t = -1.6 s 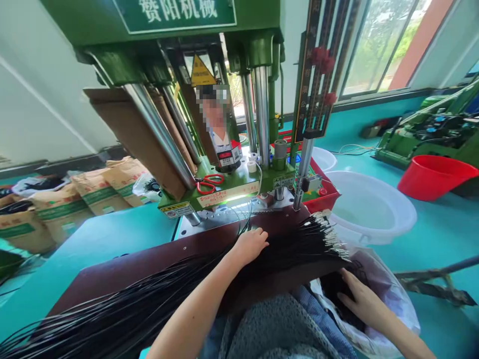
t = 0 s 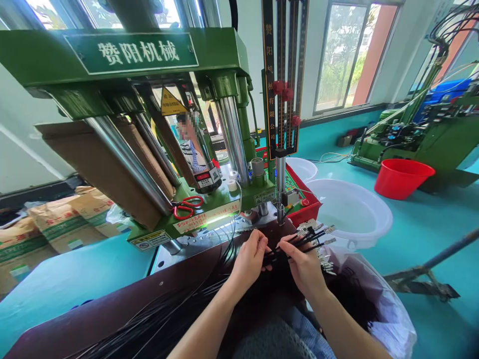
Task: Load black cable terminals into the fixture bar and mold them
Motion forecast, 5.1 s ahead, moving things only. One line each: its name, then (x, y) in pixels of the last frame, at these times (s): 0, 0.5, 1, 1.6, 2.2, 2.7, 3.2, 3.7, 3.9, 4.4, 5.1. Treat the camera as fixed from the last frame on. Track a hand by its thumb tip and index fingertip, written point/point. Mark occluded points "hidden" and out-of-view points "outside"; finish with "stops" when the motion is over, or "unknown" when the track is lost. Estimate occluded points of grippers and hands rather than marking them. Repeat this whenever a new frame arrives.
small bunch of black cables with metal terminals: (278, 253) (290, 258) (268, 317) (266, 311) (240, 304) (264, 299) (261, 298) (264, 297) (264, 296) (263, 299) (260, 305)
metal fixture bar: hidden hidden hidden hidden (260, 234) (275, 253) (271, 255) (276, 253) (276, 254) (270, 258) (270, 259)
left hand: (268, 239)/(267, 247) (276, 259)/(274, 268) (277, 321)/(285, 322) (268, 282)/(278, 299) (249, 279)/(248, 288) (276, 285)/(274, 289) (271, 281)/(272, 287) (272, 278)/(269, 288) (270, 280)/(268, 290) (269, 281)/(266, 290) (263, 270)/(261, 284)
right hand: (282, 240)/(286, 241) (300, 230)/(299, 226) (260, 305)/(244, 291) (247, 286)/(235, 272) (265, 243)/(262, 245) (280, 269)/(272, 263) (276, 275)/(272, 264) (282, 271)/(276, 262) (282, 271)/(276, 262) (278, 279)/(272, 267) (280, 277)/(274, 269)

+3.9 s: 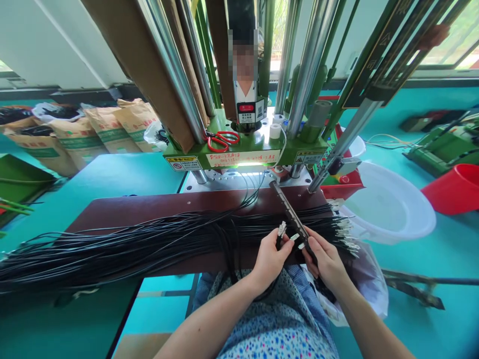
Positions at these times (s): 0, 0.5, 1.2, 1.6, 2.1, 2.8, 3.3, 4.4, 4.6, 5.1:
small bunch of black cables with metal terminals: (283, 249) (281, 251) (280, 255) (279, 256) (280, 258) (277, 261) (275, 263) (271, 264) stops
metal fixture bar: (294, 217) (287, 219) (287, 220) (285, 221) (282, 221) (286, 226) (284, 227) (280, 228) (283, 228) (283, 235)
left hand: (292, 239)/(287, 245) (291, 239)/(286, 245) (291, 229)/(283, 239) (293, 231)/(283, 242) (294, 231)/(282, 242) (280, 232)/(273, 243) (271, 225)/(273, 238) (264, 225)/(264, 243) (258, 224)/(257, 246) (265, 231)/(254, 253)
right hand: (308, 236)/(299, 225) (301, 241)/(294, 228) (305, 240)/(295, 230) (305, 243)/(295, 232) (301, 247)/(292, 232) (303, 243)/(294, 233) (302, 244)/(293, 233) (301, 246)/(292, 236) (303, 245)/(294, 236) (304, 249)/(293, 238)

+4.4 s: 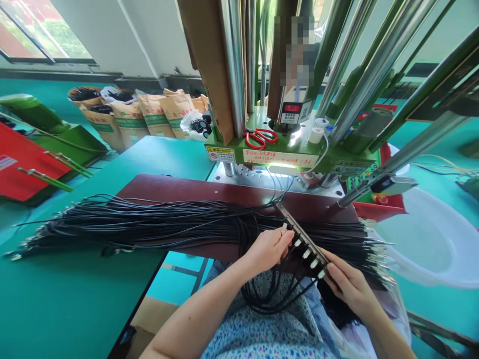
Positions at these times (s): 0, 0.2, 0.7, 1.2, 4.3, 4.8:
small bunch of black cables with metal terminals: (287, 271) (288, 270) (287, 272) (283, 276) (301, 237) (301, 237)
metal fixture bar: (304, 237) (307, 238) (307, 245) (303, 249) (315, 228) (315, 228)
left hand: (290, 230)/(286, 248) (286, 229)/(280, 250) (292, 237)/(277, 256) (288, 239)/(274, 258) (287, 167)/(285, 170) (291, 170)/(287, 172)
right hand: (327, 262)/(316, 248) (329, 261)/(317, 248) (330, 266)/(316, 251) (327, 274)/(315, 252) (320, 211)/(316, 215) unknown

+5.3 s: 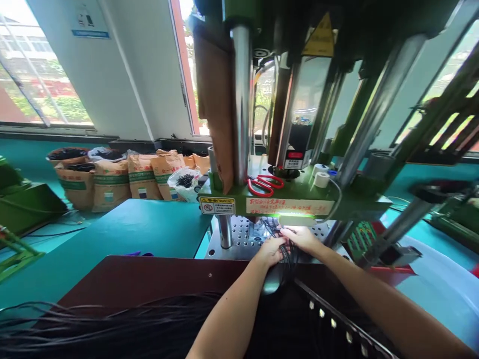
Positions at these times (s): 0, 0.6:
right hand: (282, 227)/(280, 227) outside

